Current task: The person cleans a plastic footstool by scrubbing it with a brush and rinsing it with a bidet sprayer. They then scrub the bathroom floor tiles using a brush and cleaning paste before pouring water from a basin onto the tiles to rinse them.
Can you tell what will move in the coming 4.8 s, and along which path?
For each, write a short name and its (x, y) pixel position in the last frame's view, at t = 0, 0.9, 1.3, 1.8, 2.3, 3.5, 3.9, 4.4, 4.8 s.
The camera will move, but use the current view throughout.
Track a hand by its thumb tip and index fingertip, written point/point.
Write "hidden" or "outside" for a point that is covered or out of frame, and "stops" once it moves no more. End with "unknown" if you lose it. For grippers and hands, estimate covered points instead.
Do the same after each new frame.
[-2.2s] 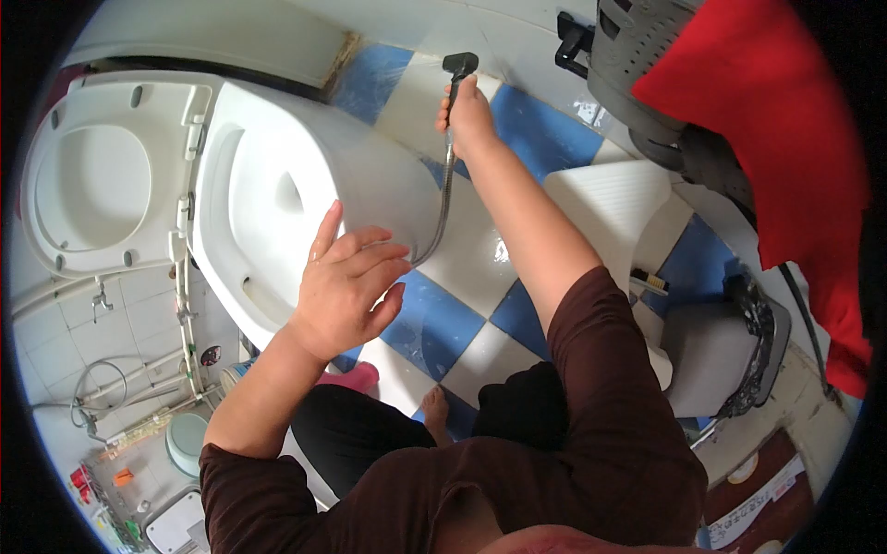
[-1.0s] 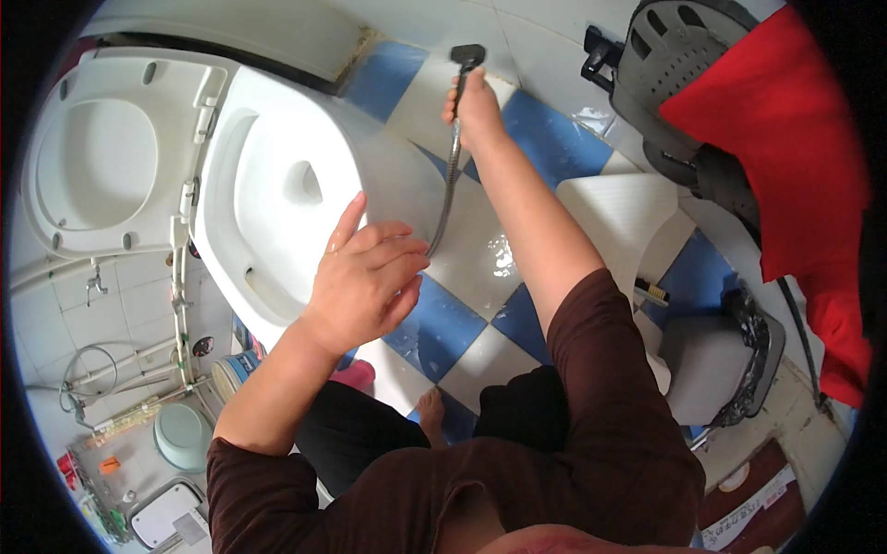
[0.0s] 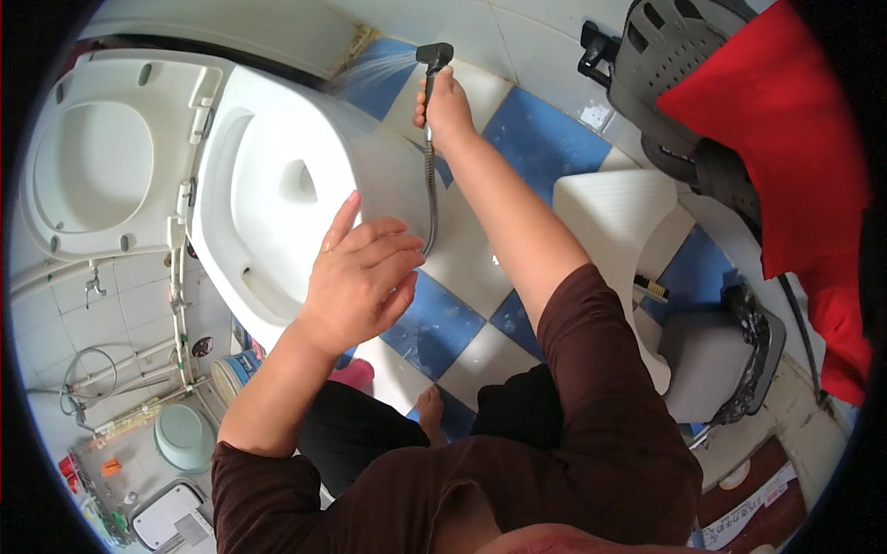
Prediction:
black bidet sprayer with metal hose: (432, 66) (465, 87) (521, 102) (553, 89) (537, 108) (474, 83) (449, 85) (459, 91) (542, 112)
right hand: (448, 67)/(424, 85) (481, 86)/(456, 101) (528, 99)/(506, 118) (558, 88)/(547, 113) (547, 103)/(537, 132) (484, 85)/(458, 96) (471, 82)/(446, 95) (480, 83)/(459, 103) (554, 112)/(531, 130)

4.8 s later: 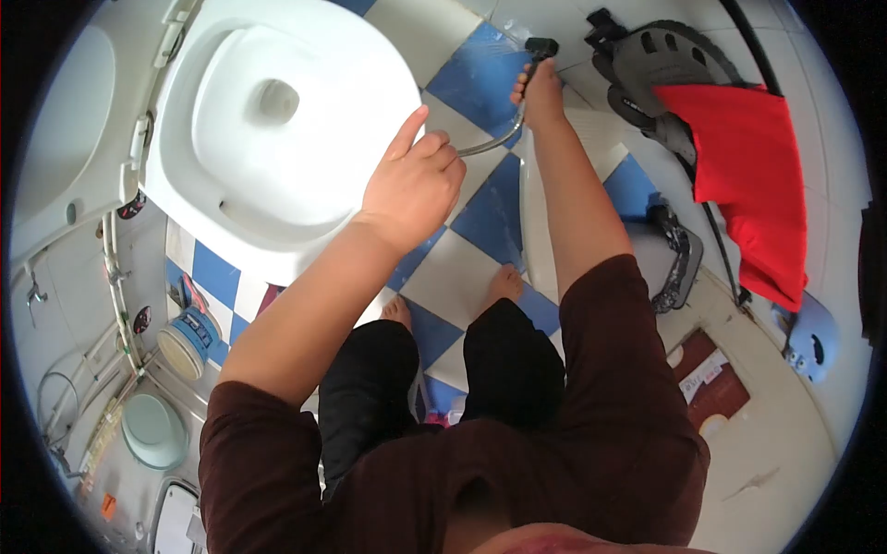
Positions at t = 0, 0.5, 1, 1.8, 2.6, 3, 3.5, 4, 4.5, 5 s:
black bidet sprayer with metal hose: (538, 57) outside outside outside (541, 131) (544, 261) (416, 330) (157, 359) (239, 385) (345, 360)
left hand: (449, 180)/(453, 172) (445, 182)/(445, 179) (446, 181)/(445, 176) (446, 185)/(450, 178) (361, 457)/(363, 449) (347, 455)/(348, 444) (318, 461)/(320, 450) (294, 472)/(294, 463) (276, 471)/(288, 469) (299, 430)/(324, 428)
right hand: (548, 59)/(525, 69) outside outside outside (563, 116)/(534, 156) (567, 251)/(528, 277) (437, 316)/(398, 334) (164, 379)/(186, 376) (252, 416)/(276, 403) (346, 400)/(372, 380)

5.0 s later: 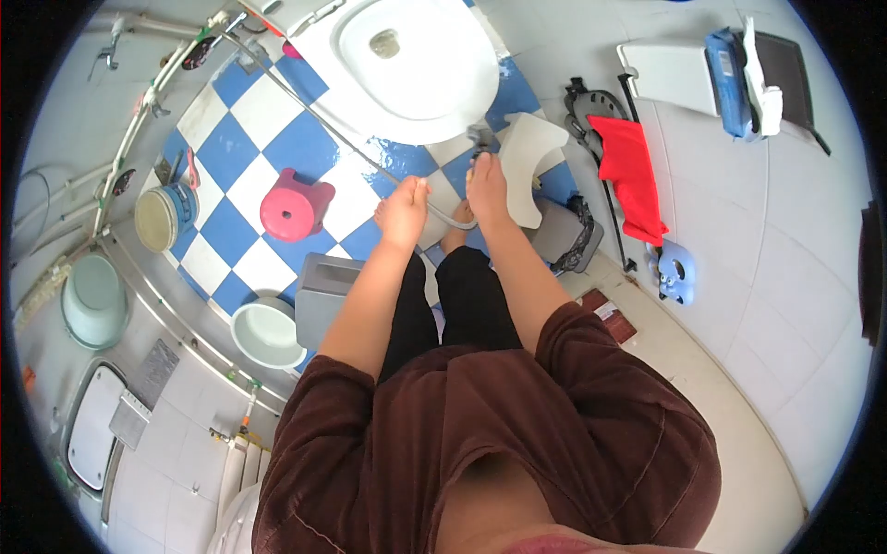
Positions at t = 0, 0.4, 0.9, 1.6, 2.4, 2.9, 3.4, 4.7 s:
black bidet sprayer with metal hose: (481, 144) (478, 109) (467, 101) (459, 24) outside outside (500, 25) (414, 2)
left hand: (421, 185)/(424, 196) (422, 190)/(425, 194) (356, 241)/(364, 245) (331, 253)/(339, 255) (319, 100)/(302, 91) unknown
right hand: (481, 155)/(474, 165) (487, 113)/(478, 126) (472, 103)/(459, 117) (462, 32)/(444, 41) outside/(428, 7) outside/(471, 3) (504, 27)/(478, 35) (431, 15)/(409, 36)

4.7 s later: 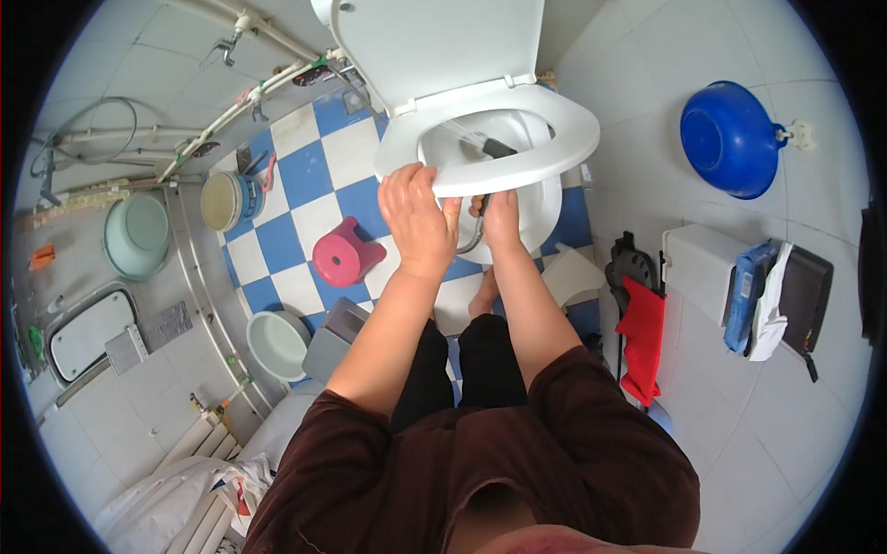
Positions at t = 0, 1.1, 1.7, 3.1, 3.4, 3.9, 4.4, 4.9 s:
black bidet sprayer with metal hose: (498, 152) (499, 135) (564, 257) (624, 162) (620, 139) (621, 152) (623, 164) (621, 131)
white toilet seat: (488, 138) (472, 57) (439, 42) (452, 45) stops
left hand: (459, 191)/(433, 170) (411, 69)/(384, 53) (369, 98)/(333, 58) (485, 289)/(470, 264) (481, 289)/(467, 265) (489, 290)/(480, 268) (481, 290)/(477, 265) (443, 285)/(437, 260)
right hand: (507, 172)/(483, 185) (507, 150)/(480, 151) (562, 265)/(544, 264) (630, 169)/(611, 168) (625, 148)/(606, 148) (626, 163)/(612, 166) (622, 177)/(610, 178) (620, 145)/(614, 144)

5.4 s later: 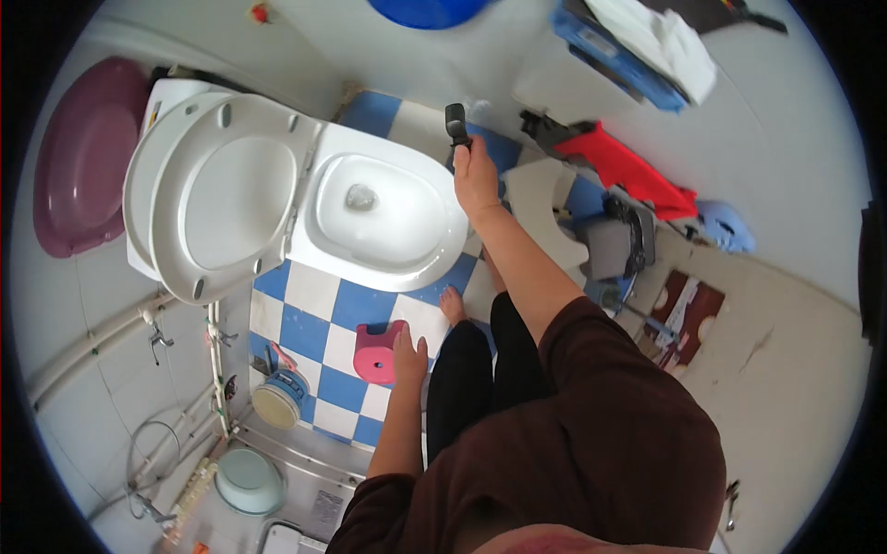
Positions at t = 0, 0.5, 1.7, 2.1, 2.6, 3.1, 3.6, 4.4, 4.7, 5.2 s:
black bidet sprayer with metal hose: (457, 130) (517, 204) (613, 249) (592, 242) (583, 223) (600, 240) (585, 300) (591, 303) (585, 308) (568, 319)
white curved plastic footstool: (536, 211) (536, 211) (536, 218) (526, 214) (470, 188) (467, 149) stops
grey lidded trash bin with black liner: (615, 241) (615, 241) (615, 241) (615, 241) (615, 241) (615, 241) (615, 241) (606, 251) (601, 251) (586, 259)
left hand: (422, 340)/(406, 325) (434, 351)/(420, 331) (529, 232)/(510, 236) (519, 220)/(513, 225) (453, 195)/(452, 202) (504, 211)/(499, 214) (618, 240)/(621, 227) (621, 249)/(640, 242) (621, 244)/(633, 240) (608, 250)/(609, 239)
right hand: (454, 150)/(460, 145) (515, 217)/(507, 222) (615, 255)/(602, 251) (597, 247)/(584, 245) (588, 230)/(574, 226) (605, 248)/(592, 243) (581, 303)/(576, 302) (593, 308)/(584, 302) (584, 309)/(580, 306) (570, 324)/(563, 315)

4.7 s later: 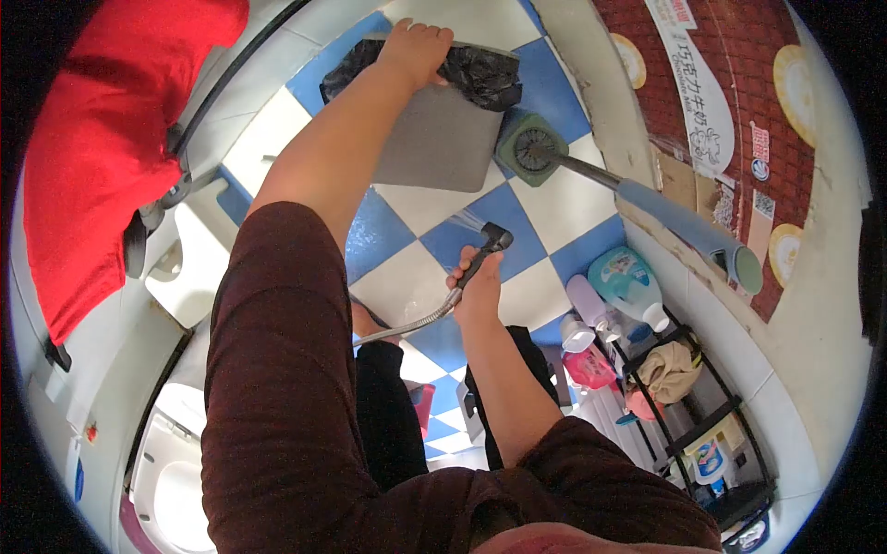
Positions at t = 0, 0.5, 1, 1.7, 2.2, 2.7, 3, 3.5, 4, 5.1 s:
black bidet sprayer with metal hose: (489, 245) (491, 275) (467, 241) hidden hidden (273, 221) (246, 233) (266, 176) (450, 128) (437, 293)
grey lidded trash bin with black liner: (430, 111) (420, 156) (423, 163) (319, 278) (184, 301) (165, 319) (156, 330) (150, 330) (151, 340) (151, 340)
left hand: (432, 69)/(440, 36) (413, 115)/(403, 91) (375, 115)/(359, 122) (260, 350)/(215, 340) (155, 376)/(130, 375) (191, 370)/(136, 356) (179, 381)/(128, 363) (182, 377)/(131, 366) (244, 408)/(196, 395) (409, 439)/(379, 408)
right hand: (489, 252)/(475, 255) (501, 277)/(476, 278) (479, 236)/(462, 235) (433, 264)/(414, 257) (258, 253)/(245, 258) (268, 228)/(267, 233) (250, 230)/(247, 241) (279, 172)/(265, 194) (472, 136)/(425, 154) (468, 303)/(426, 325)

